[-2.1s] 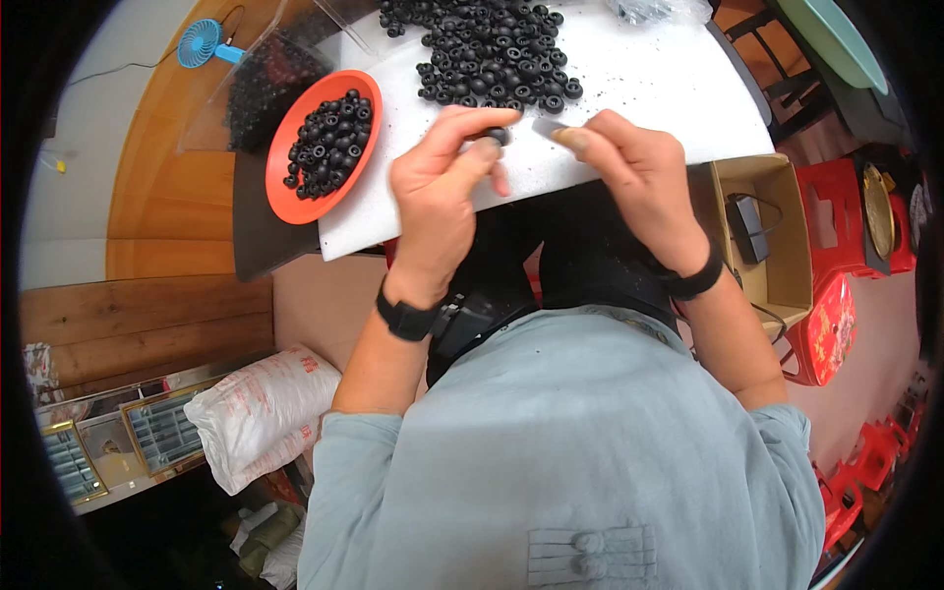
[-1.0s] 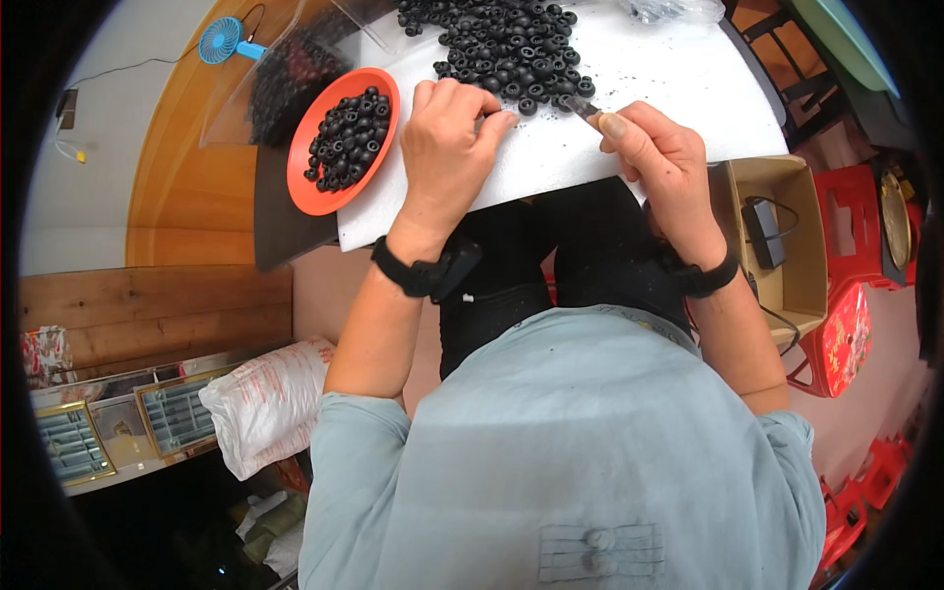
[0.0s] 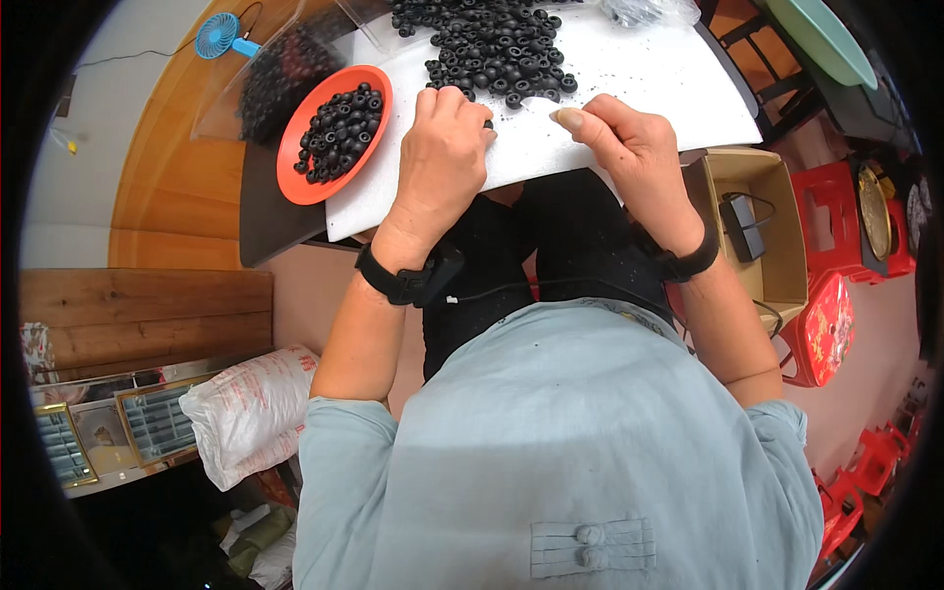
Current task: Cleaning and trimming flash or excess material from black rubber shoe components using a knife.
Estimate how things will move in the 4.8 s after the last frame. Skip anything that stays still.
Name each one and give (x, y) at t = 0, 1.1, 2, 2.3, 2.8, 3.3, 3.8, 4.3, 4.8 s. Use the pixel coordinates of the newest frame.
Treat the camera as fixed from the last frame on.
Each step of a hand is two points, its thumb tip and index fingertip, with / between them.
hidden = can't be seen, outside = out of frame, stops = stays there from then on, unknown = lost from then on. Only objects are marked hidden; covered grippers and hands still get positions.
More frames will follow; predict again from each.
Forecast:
small knife: (561, 118) (546, 123) (547, 124) (546, 126) (561, 118) (559, 128) (544, 135) (587, 110) (594, 111)
black rubber piece: (488, 125) (506, 120) (510, 123) (509, 124) (491, 121) (486, 129) (510, 134) hidden hidden
left hand: (485, 129)/(487, 117) (499, 120)/(519, 98) (501, 121)/(521, 100) (503, 123)/(523, 101) (489, 119)/(506, 100) (477, 133)/(498, 108) (500, 134)/(521, 114) (334, 116)/(339, 92) (462, 107)/(466, 91)
right hand: (567, 117)/(574, 133) (555, 123)/(571, 140) (557, 125)/(571, 140) (551, 129)/(577, 146) (577, 123)/(572, 139) (567, 126)/(570, 144) (555, 135)/(577, 158) (597, 110)/(604, 130) (606, 112)/(606, 129)

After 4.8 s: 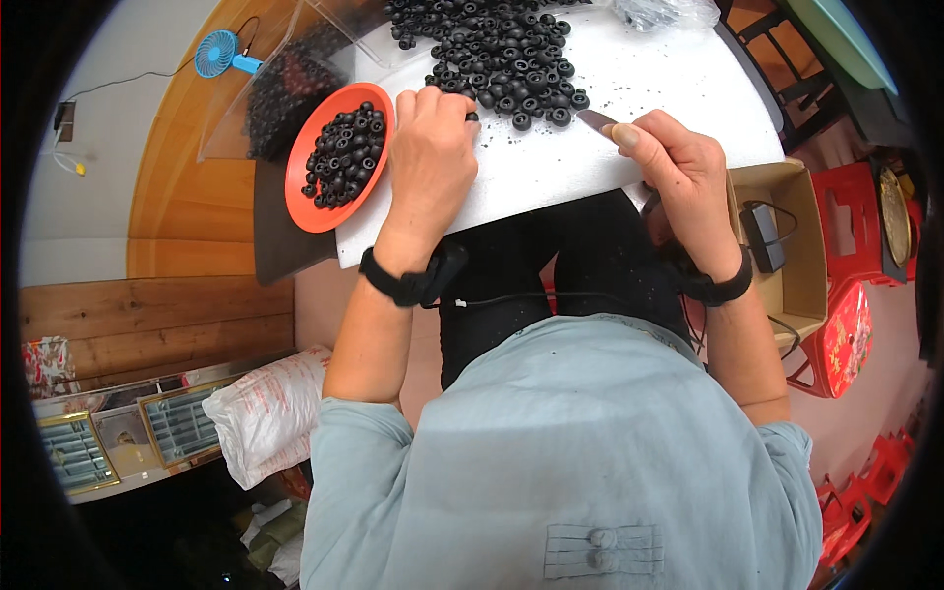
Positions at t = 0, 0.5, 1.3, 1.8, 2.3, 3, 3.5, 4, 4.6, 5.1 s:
small knife: (608, 128) (579, 135) (561, 145) (561, 148) (562, 150) (561, 153) (562, 156) (557, 163) (563, 154) (608, 135)
black rubber piece: (472, 118) (506, 150) (523, 151) (522, 155) (522, 154) (523, 157) (523, 159) (519, 158) (527, 156) hidden
left hand: (469, 124)/(471, 107) (504, 155)/(514, 132) (520, 154)/(537, 120) (522, 159)/(539, 125) (517, 158)/(536, 126) (516, 159)/(539, 130) (518, 161)/(538, 133) (519, 155)/(541, 139) (521, 156)/(539, 130) (329, 145)/(331, 116)
right hand: (620, 131)/(621, 147) (589, 140)/(602, 153) (574, 146)/(588, 159) (575, 149)/(589, 163) (573, 151)/(587, 163) (573, 156)/(590, 171) (571, 157)/(591, 173) (567, 163)/(593, 177) (570, 154)/(591, 171) (619, 137)/(606, 164)

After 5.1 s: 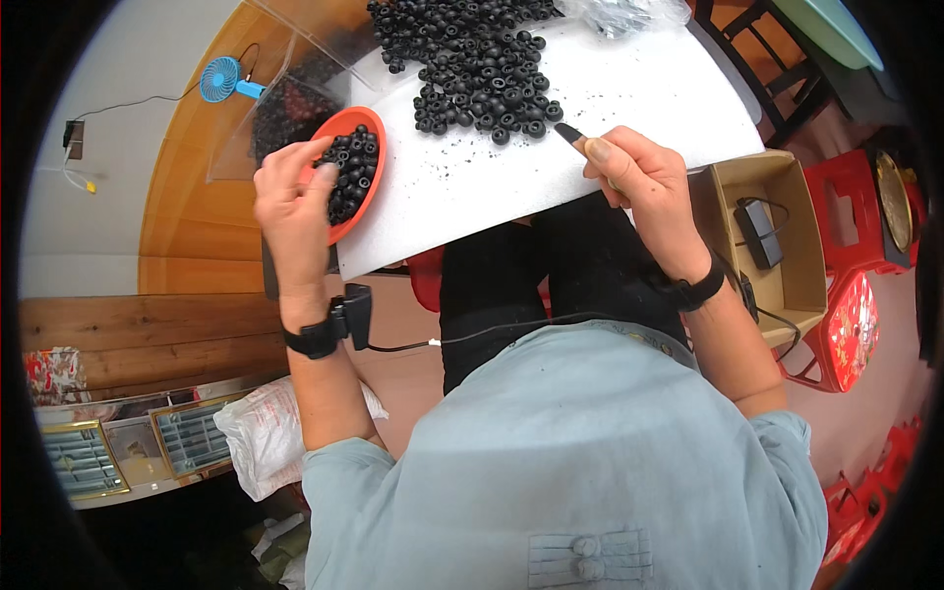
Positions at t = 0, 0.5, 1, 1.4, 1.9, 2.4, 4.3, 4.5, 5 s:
small knife: (581, 143) (575, 158) (568, 160) (566, 148) (564, 133) (540, 149) (546, 154) (554, 152) (595, 127)
black rubber piece: (500, 136) (490, 146) (473, 153) (461, 159) (483, 150) (492, 154) (490, 163) (461, 170) hidden
left hand: (326, 167)/(327, 140) (496, 156)/(496, 141) (470, 164)/(465, 156) (458, 161)/(458, 153) (482, 144)/(497, 132) (477, 140)/(508, 129) (487, 159)/(506, 136) (453, 168)/(470, 144) (455, 161)/(454, 146)
right hand: (590, 144)/(582, 171) (587, 159)/(585, 180) (580, 163)/(579, 179) unknown

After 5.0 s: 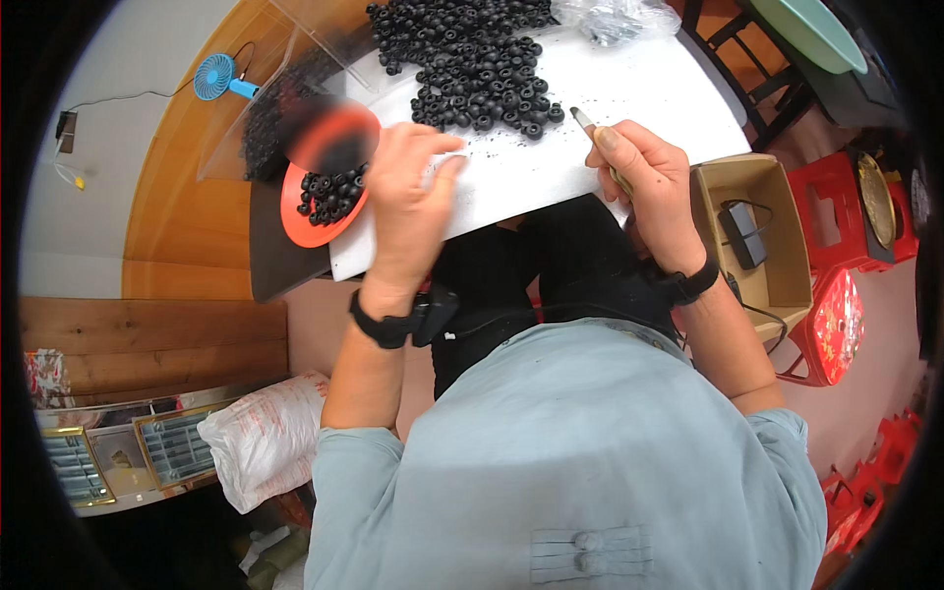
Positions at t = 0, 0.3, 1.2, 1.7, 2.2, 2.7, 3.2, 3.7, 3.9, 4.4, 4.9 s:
small knife: (592, 128) (608, 120) (541, 150) (541, 153) (542, 156) (541, 158) (540, 160) (583, 138) (589, 137) (629, 114) (633, 121)
black rubber piece: (531, 130) (532, 126) (501, 153) (503, 156) (505, 158) (505, 158) (507, 161) (320, 159) hidden hidden hidden
left hand: (453, 161)/(453, 146) (536, 136)/(529, 125) (498, 158)/(511, 136) (497, 157)/(515, 133) (499, 159)/(517, 134) (500, 160)/(518, 136) (502, 161)/(521, 139) (327, 163)/(329, 137) (394, 158)/(390, 122) (518, 134)/(544, 114) (459, 156)/(456, 138)
right hand: (598, 135)/(588, 164) (621, 120)/(611, 153) (552, 149)/(564, 162) (551, 153)/(568, 168) (549, 158)/(573, 174) (548, 160)/(574, 175) (545, 164)/(575, 180) (594, 139)/(587, 171) (603, 137)/(591, 168) (641, 114)/(627, 144) (642, 124)/(626, 146)

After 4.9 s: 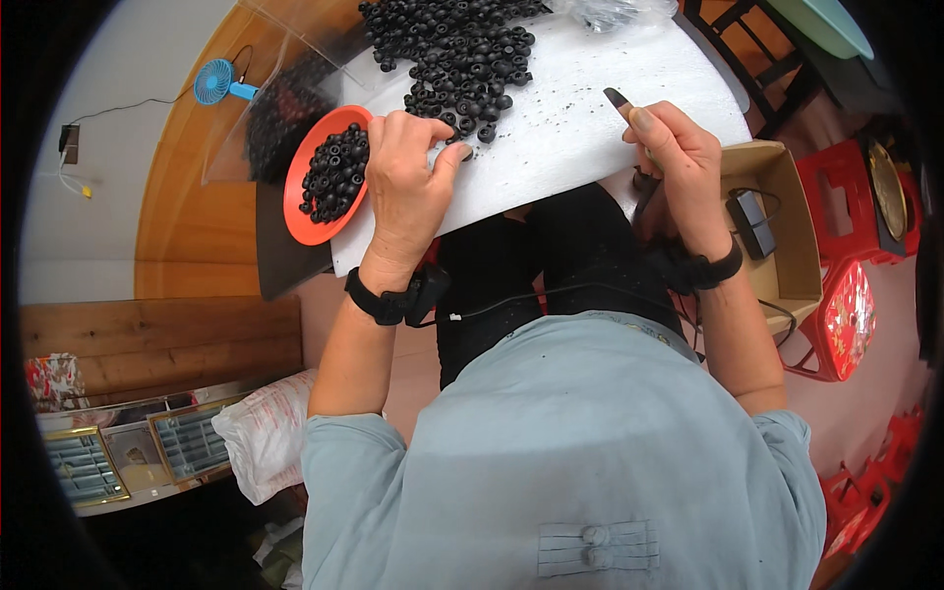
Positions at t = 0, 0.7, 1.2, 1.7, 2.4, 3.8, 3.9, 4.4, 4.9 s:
small knife: (627, 109) (623, 113) (543, 153) (540, 146) (538, 153) (547, 152) (566, 142) (567, 151) (563, 156)
black rubber piece: hidden (468, 146) (480, 156) (497, 154) (501, 155) (490, 160) (444, 153) hidden hidden
left hand: (455, 151)/(450, 133) (467, 155)/(469, 140) (478, 162)/(484, 141) (491, 157)/(505, 131) (498, 157)/(516, 133) (486, 164)/(500, 140) (433, 160)/(445, 133) (454, 146)/(451, 130) (474, 157)/(470, 141)
right hand: (636, 112)/(621, 135) (631, 115)/(619, 134) (553, 151)/(579, 161) (549, 148)/(566, 158) (546, 154)/(569, 165) (552, 154)/(571, 170) (573, 146)/(580, 168) (579, 150)/(577, 170) (573, 157)/(581, 172)

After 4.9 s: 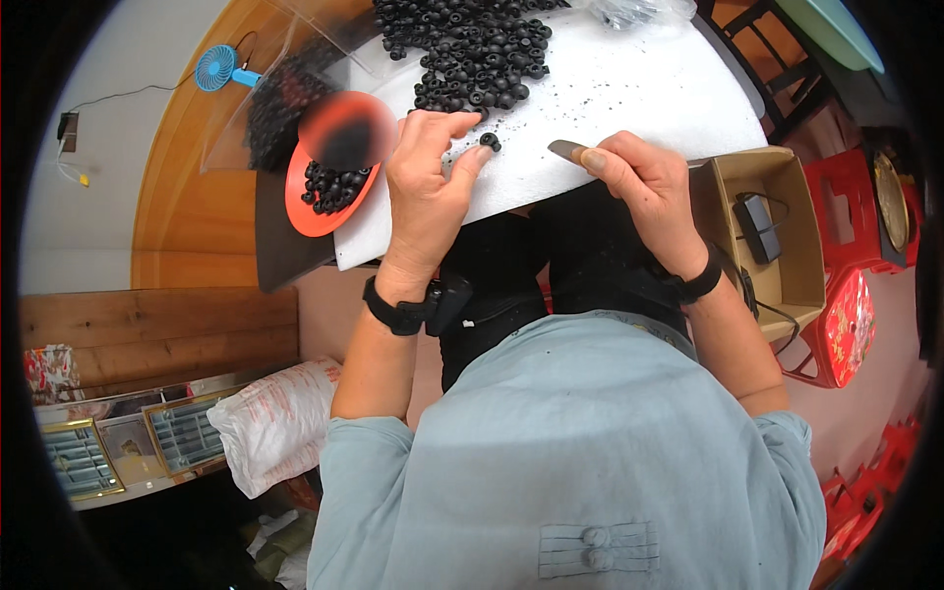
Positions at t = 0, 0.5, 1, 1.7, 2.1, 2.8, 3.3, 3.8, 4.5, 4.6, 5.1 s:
small knife: (577, 153) (561, 150) (588, 140) (549, 133) (544, 135) (546, 140) (548, 144) (549, 146) (586, 123) (583, 130) (570, 141)
black rubber piece: (490, 142) (479, 132) (486, 134) (497, 137) (500, 141) (506, 146) (509, 147) (508, 149) (332, 142) (296, 151) hidden
black rubber piece: hidden hidden hidden hidden hidden hidden hidden hidden (435, 132) (435, 132) (477, 109)
left hand: (484, 152)/(480, 134) (478, 137)/(475, 130) (478, 141)/(470, 135) (487, 137)/(507, 115) (495, 143)/(511, 111) (504, 149)/(521, 120) (506, 149)/(525, 123) (507, 152)/(525, 125) (335, 146)/(337, 123) (307, 151)/(305, 130) (475, 116)/(471, 107)
right hand: (587, 155)/(593, 170) (570, 153)/(594, 167) (617, 153)/(606, 140) (551, 130)/(572, 138) (552, 134)/(575, 148) (552, 141)/(572, 149) (557, 145)/(574, 154) (559, 143)/(576, 156) (601, 126)/(590, 152) (598, 129)/(587, 154) (590, 140)/(583, 160)

